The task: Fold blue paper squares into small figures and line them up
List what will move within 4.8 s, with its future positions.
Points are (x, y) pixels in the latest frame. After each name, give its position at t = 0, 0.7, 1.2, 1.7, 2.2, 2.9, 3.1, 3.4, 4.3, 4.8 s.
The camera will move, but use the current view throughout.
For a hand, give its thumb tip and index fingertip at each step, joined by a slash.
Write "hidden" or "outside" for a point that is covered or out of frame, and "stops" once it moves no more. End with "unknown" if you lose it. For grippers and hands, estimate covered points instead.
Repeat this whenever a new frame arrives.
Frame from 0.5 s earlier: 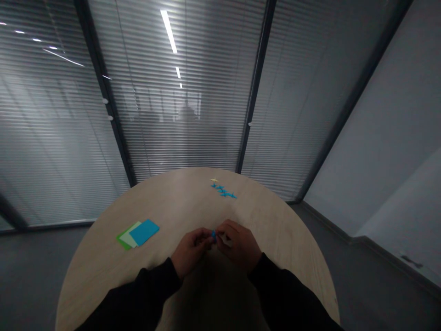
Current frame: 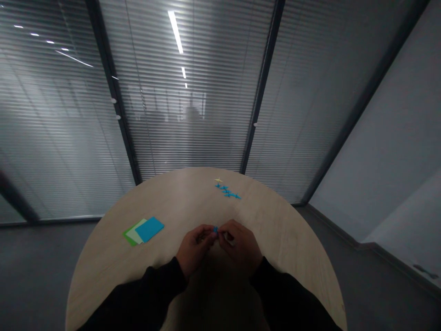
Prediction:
left hand: (217, 234)/(216, 232) (215, 234)/(211, 236) (216, 232)/(213, 236) (214, 231)/(212, 233) (213, 232)/(210, 234) (211, 229)/(211, 232) (210, 229)/(210, 232) (212, 229)/(210, 232) (213, 233)/(209, 229) (211, 231)/(209, 228)

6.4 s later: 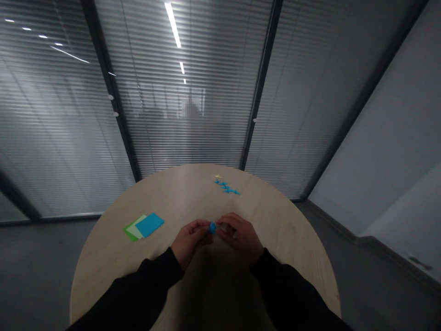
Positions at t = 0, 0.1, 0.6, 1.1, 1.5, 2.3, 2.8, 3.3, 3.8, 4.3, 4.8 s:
left hand: (211, 228)/(210, 226) (212, 229)/(211, 227) (215, 234)/(215, 233) (212, 229)/(209, 228) (209, 222)/(206, 228) (213, 227)/(212, 228) (212, 228)/(210, 225) (214, 229)/(212, 227) (215, 230)/(213, 232) (216, 233)/(212, 239) (217, 235)/(216, 236)

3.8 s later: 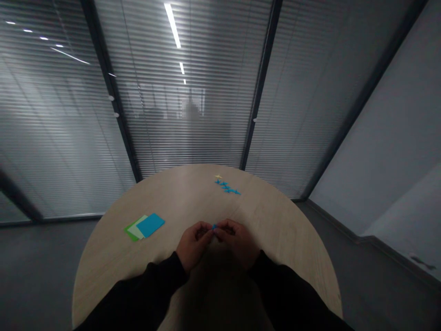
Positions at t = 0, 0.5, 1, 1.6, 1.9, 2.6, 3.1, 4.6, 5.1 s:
left hand: (216, 230)/(214, 232) (217, 233)/(213, 239) (218, 235)/(217, 236) (215, 228)/(216, 230) (214, 229)/(217, 227) (216, 228)/(215, 231) (212, 228)/(211, 224) (210, 229)/(214, 224) (212, 227)/(213, 230)

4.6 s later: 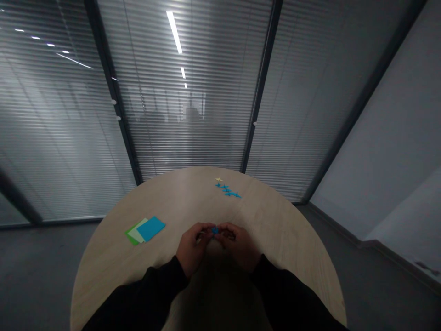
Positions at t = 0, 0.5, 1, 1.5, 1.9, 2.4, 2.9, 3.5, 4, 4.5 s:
left hand: (211, 232)/(215, 228) (213, 231)/(214, 234) (215, 230)/(216, 231) (215, 230)/(217, 233) (216, 230)/(215, 233) (216, 233)/(217, 235) (218, 234)/(219, 237) (215, 231)/(216, 235) (215, 230)/(216, 234) (217, 235)/(219, 239)
right hand: (215, 235)/(214, 233) (215, 233)/(216, 230) (216, 232)/(220, 229) (217, 231)/(217, 228) (217, 232)/(217, 229) (219, 232)/(219, 233) (219, 233)/(220, 233) (217, 232)/(217, 231) (220, 227)/(218, 229) (217, 233)/(216, 232)

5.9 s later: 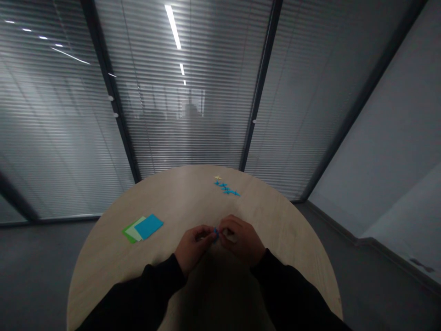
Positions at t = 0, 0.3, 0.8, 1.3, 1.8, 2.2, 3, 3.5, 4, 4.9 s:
small folded blue paper figure: (216, 233) (214, 229) (211, 227) (215, 228) (214, 231) (214, 232) (213, 232) (233, 213) (242, 197) (241, 197)
left hand: (218, 234)/(217, 235) (216, 231)/(215, 231) (214, 229)/(213, 231) (217, 231)/(215, 232) (214, 230)/(215, 229) (212, 227)/(213, 227) (213, 228)/(211, 233) (210, 225)/(211, 224) (209, 229)/(213, 232) (202, 230)/(209, 225)
right hand: (221, 235)/(219, 235) (218, 232)/(216, 233) (216, 233)/(217, 233) (219, 232)/(221, 233) (217, 231)/(219, 232) (217, 229)/(220, 231) (215, 230)/(216, 232) (234, 209)/(235, 213) (245, 197)/(244, 197) (245, 197)/(243, 198)

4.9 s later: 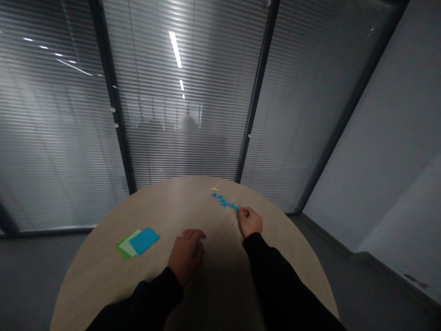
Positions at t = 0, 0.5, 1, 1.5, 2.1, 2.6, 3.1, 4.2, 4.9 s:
blue paper square: (144, 240) (144, 240) (144, 240) (144, 240) (144, 240) (146, 239) hidden (209, 236) (212, 232)
left hand: (199, 244)/(206, 238) (202, 252)/(200, 235) (202, 252)/(201, 234) (202, 253)/(201, 235) (204, 267)/(212, 264) (188, 285)/(198, 278) (189, 280)/(193, 278) (206, 232)/(208, 231) (209, 238)/(210, 227)
right hand: (241, 209)/(240, 210) (206, 253)/(209, 235) (206, 252)/(209, 234) (207, 254)/(210, 234) (185, 243)/(178, 235) (148, 251)/(149, 239) unknown

